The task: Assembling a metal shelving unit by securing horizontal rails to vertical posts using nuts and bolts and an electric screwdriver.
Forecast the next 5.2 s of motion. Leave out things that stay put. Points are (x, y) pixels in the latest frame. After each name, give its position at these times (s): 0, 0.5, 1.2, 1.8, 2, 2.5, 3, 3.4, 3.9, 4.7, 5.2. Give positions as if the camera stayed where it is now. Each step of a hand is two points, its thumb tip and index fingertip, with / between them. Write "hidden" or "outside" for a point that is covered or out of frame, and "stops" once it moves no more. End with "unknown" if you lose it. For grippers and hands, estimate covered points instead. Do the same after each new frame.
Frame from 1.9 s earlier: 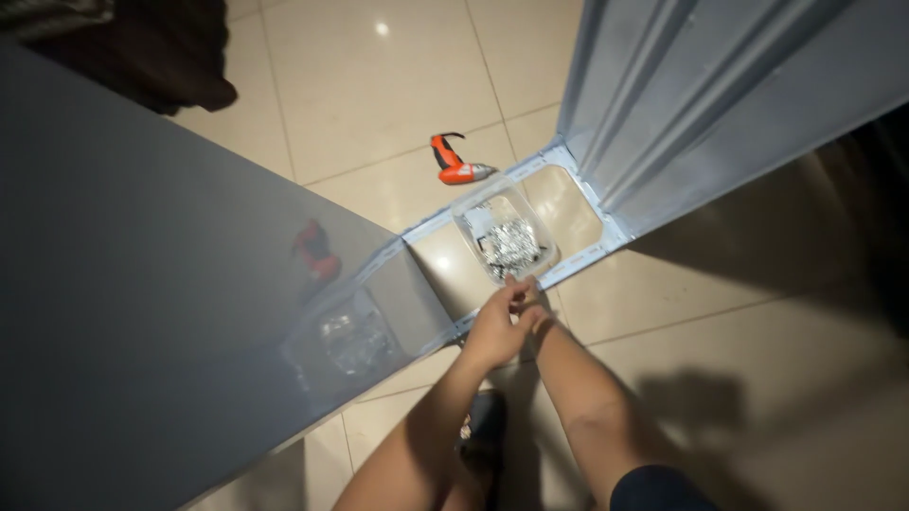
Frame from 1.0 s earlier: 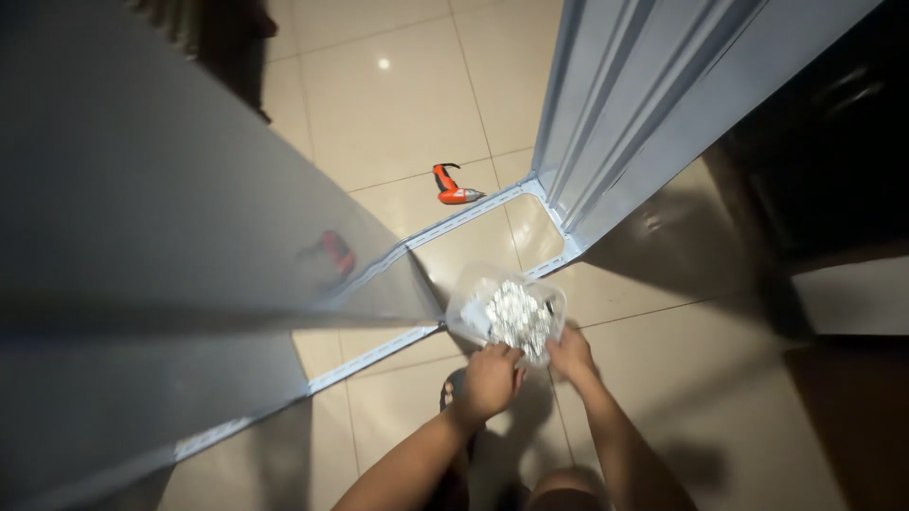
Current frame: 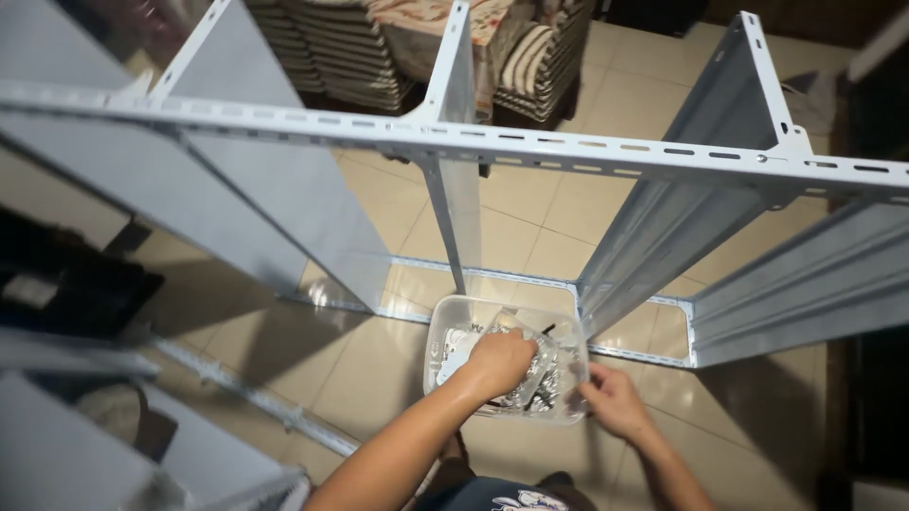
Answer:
clear plastic tub of nuts and bolts: (507, 361) (608, 249) (779, 115) (759, 108) (755, 120) (759, 122) (760, 122) (763, 108) (775, 133) (804, 118) (775, 114)
left hand: (521, 367)/(525, 356) (612, 272)/(614, 270) (750, 152)/(775, 148) (752, 176)/(762, 155) (732, 156)/(752, 148) (742, 131)/(767, 139) (770, 103)/(784, 76) (758, 116)/(773, 111) (772, 151)/(797, 139) (648, 131)/(669, 101) (721, 161)/(725, 136)
right hand: (582, 383)/(569, 371) (725, 323)/(707, 299) outside/(891, 148) (855, 135)/(868, 114) (872, 136)/(863, 123) (804, 164)/(801, 171) (801, 178)/(798, 174) (846, 148)/(851, 144) (867, 140)/(874, 142) (851, 132)/(857, 145) outside

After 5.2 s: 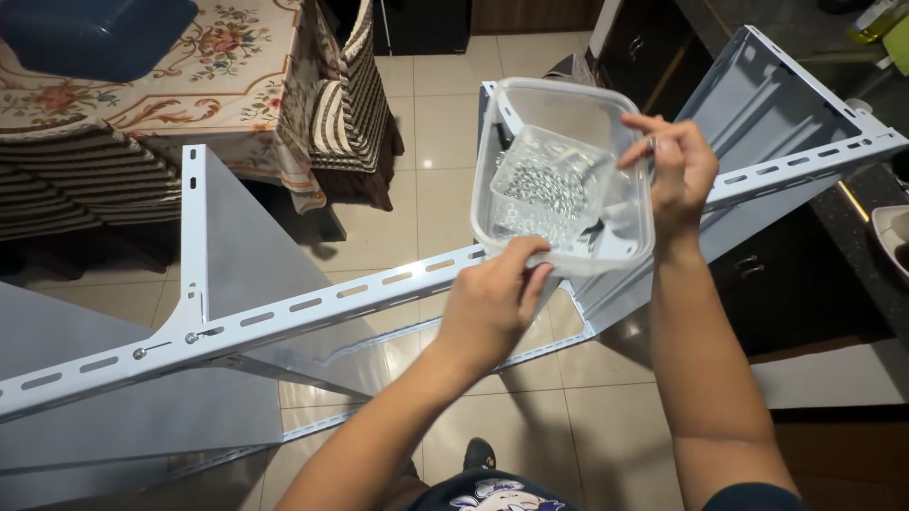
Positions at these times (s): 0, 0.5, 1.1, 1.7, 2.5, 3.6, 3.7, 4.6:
clear plastic tub of nuts and bolts: (564, 176) (573, 176) (582, 163) stops
small silver bolt: (650, 143) (676, 132) (729, 285) (540, 279) (357, 274) (360, 287) stops
left hand: (551, 270)/(545, 249) (594, 284)/(586, 254) (468, 339)/(483, 334) (363, 404)/(376, 405) (269, 306)/(270, 297) (280, 298)/(291, 288) (284, 297)/(295, 288) (289, 289)/(290, 282)
right hand: (669, 139)/(654, 146) (690, 128)/(677, 134) (731, 279)/(722, 280) (369, 415)/(342, 404) (248, 289)/(238, 279) (253, 294)/(243, 290) (252, 294)/(242, 290) (267, 293)/(246, 287)

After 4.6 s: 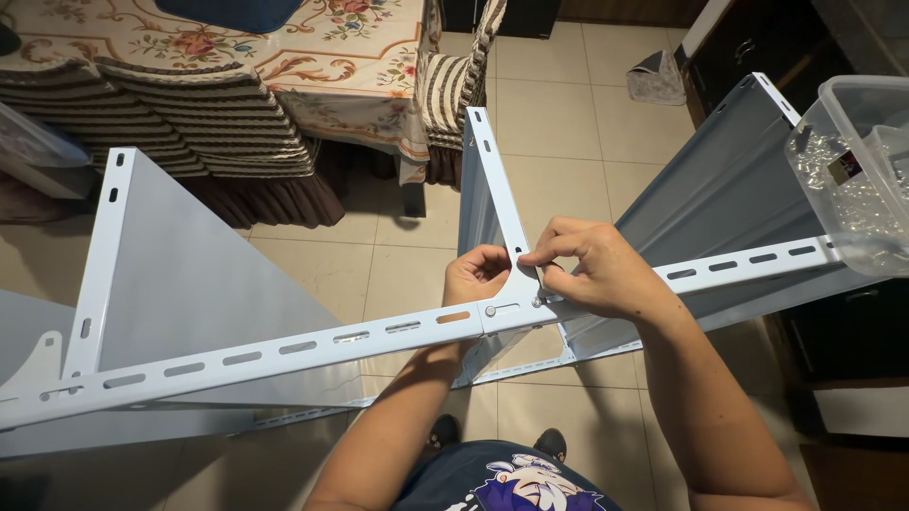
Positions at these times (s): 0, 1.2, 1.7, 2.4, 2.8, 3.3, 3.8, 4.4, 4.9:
small silver bolt: (520, 263) (522, 264) (522, 262) (522, 263) (523, 263) (541, 269) (563, 276) stops
left hand: (519, 265)/(517, 258) (515, 269)/(519, 263) (523, 268)/(518, 259) (490, 281)/(499, 276) (481, 262)/(509, 259) (444, 280)/(452, 295) (520, 402)/(519, 408) (862, 173)/(859, 155) (768, 145)/(794, 141)
right hand: (546, 269)/(522, 261) (546, 272)/(524, 264) (545, 272)/(523, 264) (547, 270)/(522, 263) (547, 270)/(522, 262) (561, 277)/(543, 261) (885, 205)/(866, 188) (829, 197)/(816, 184) (889, 203)/(880, 197)

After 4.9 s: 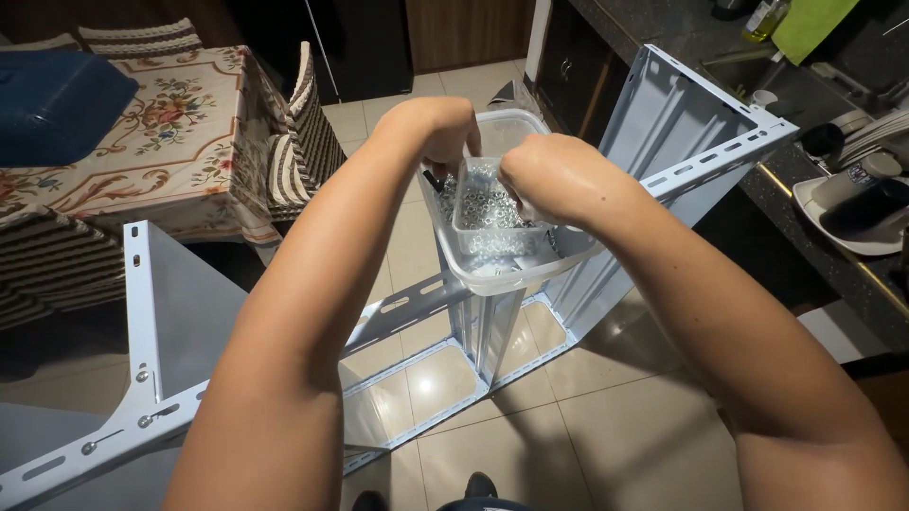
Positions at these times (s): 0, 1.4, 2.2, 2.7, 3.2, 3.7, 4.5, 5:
small silver bolt: hidden hidden (301, 483) (287, 408) (281, 412) (280, 416) (290, 410) (293, 409)
left hand: (447, 171)/(475, 161) (467, 125)/(478, 117) (294, 469)/(294, 452) (266, 428)/(270, 416) (263, 421)/(266, 411) (278, 418)/(285, 418) (264, 420)/(271, 407) (262, 422)/(272, 414)
right hand: (535, 203)/(529, 199) (505, 178)/(496, 162) (312, 484)/(311, 476) (302, 424)/(297, 415) (292, 426)/(288, 413) (291, 427)/(292, 424) (298, 427)/(301, 424) (304, 415)/(304, 412)

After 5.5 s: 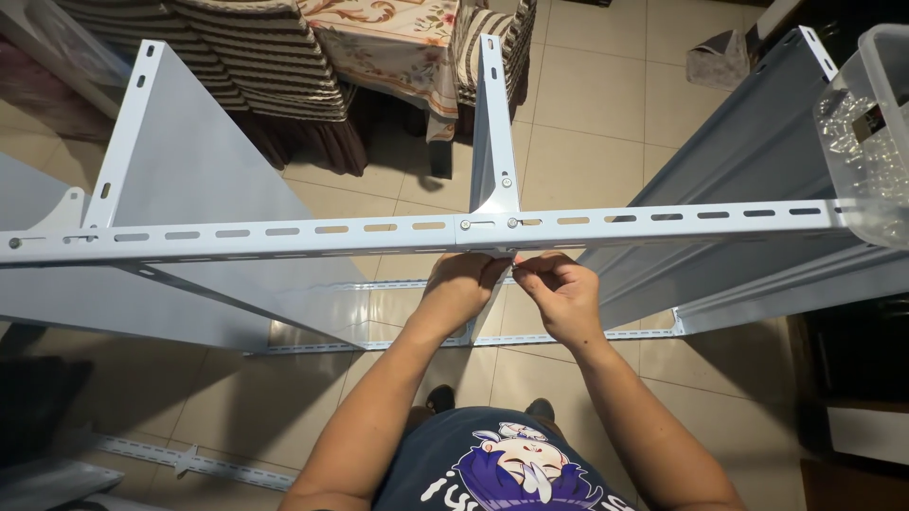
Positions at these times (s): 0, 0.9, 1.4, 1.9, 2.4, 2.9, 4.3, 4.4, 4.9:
small silver bolt: (513, 265) (536, 270) (523, 256) (517, 269) (513, 268) (515, 264) (521, 256) stops
left hand: (505, 260)/(505, 259) (488, 252)/(495, 259) (485, 296)/(469, 275) (478, 255)/(466, 206) (486, 250)/(465, 205) (493, 248)/(465, 204) (499, 240)/(471, 199) (501, 237)/(473, 198) (496, 245)/(474, 198)
right hand: (522, 273)/(520, 268) (540, 279)/(543, 274) (545, 259)/(542, 254) (523, 280)/(524, 276) (517, 279)/(517, 275) (518, 272)/(519, 268) (524, 263)/(526, 254) stops

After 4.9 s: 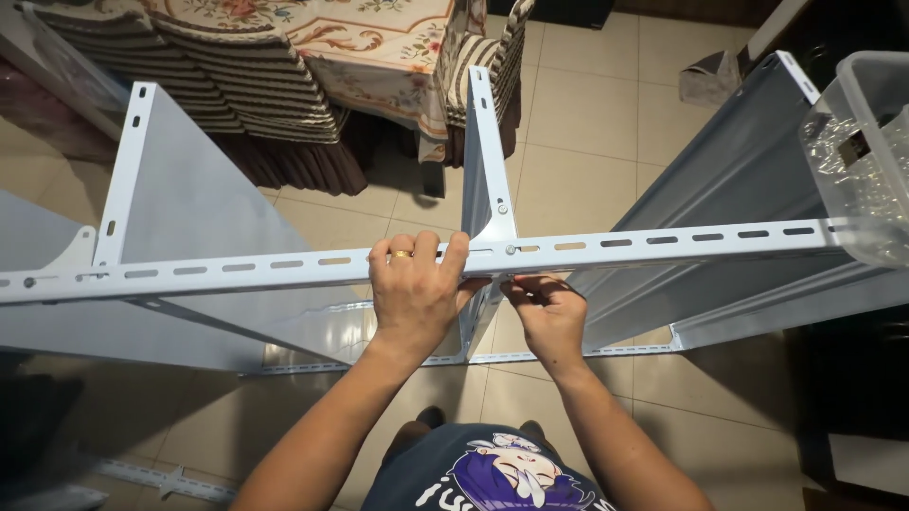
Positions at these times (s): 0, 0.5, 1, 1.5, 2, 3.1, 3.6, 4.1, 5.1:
small silver bolt: (506, 284) (510, 303) (480, 317) (492, 290) (495, 287) stops
left hand: (481, 280)/(457, 236) (489, 333)/(470, 307) (474, 320)/(487, 327) (487, 280)/(489, 278) (484, 270)/(490, 268) (478, 267)/(489, 264) (471, 276)/(480, 267) (483, 262)/(489, 250) (486, 270)/(500, 268)
right hand: (509, 288)/(514, 282) (511, 318)/(517, 304) (479, 333)/(485, 317) (497, 294)/(507, 288) (497, 288)/(504, 286) stops

